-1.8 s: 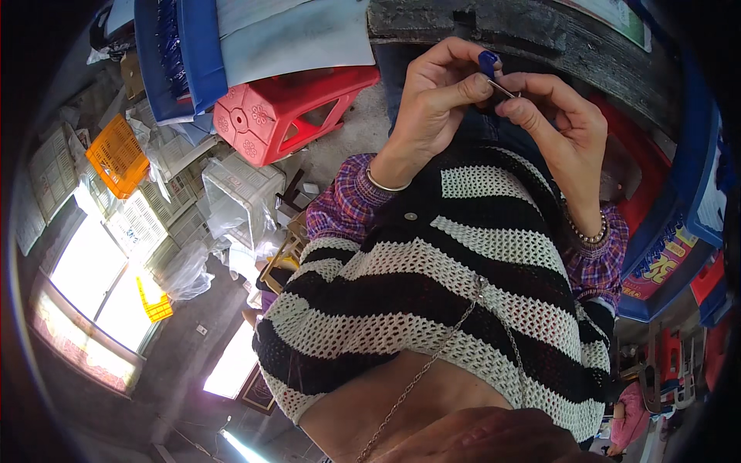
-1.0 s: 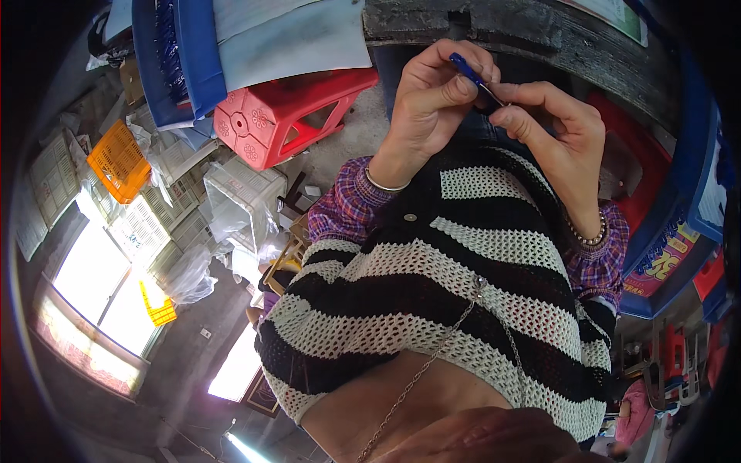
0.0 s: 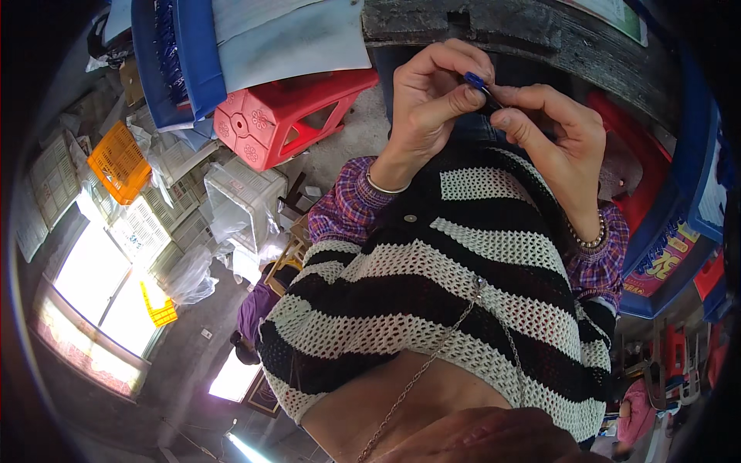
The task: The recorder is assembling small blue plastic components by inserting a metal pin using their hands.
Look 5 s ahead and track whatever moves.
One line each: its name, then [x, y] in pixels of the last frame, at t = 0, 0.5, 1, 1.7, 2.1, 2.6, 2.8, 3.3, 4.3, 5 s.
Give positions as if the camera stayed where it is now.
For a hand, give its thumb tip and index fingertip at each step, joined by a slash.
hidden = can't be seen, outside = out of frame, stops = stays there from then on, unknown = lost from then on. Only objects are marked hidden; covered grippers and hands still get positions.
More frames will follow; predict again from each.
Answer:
blue plastic component: [479, 87] [496, 87] [455, 87] [459, 132] [473, 113] [481, 90] [478, 86] [486, 100] [487, 95] [489, 95]
metal pin: [494, 102] [494, 98] [494, 94] [469, 144] [476, 125] [496, 104] [495, 117] [532, 98] [500, 104] [500, 108]
left hand: [480, 103]/[476, 77] [491, 100]/[485, 85] [456, 86]/[453, 70] [450, 142]/[455, 118] [470, 125]/[470, 107] [474, 97]/[476, 81] [477, 95]/[475, 74] [477, 98]/[482, 80] stops
right hand: [501, 116]/[497, 92] [500, 118]/[500, 107] [509, 111]/[510, 97] [478, 163]/[479, 142] [484, 146]/[484, 133] [500, 117]/[498, 98] [507, 125]/[498, 103] [524, 116]/[522, 93] [510, 122]/[506, 99] [508, 127]/[506, 104]

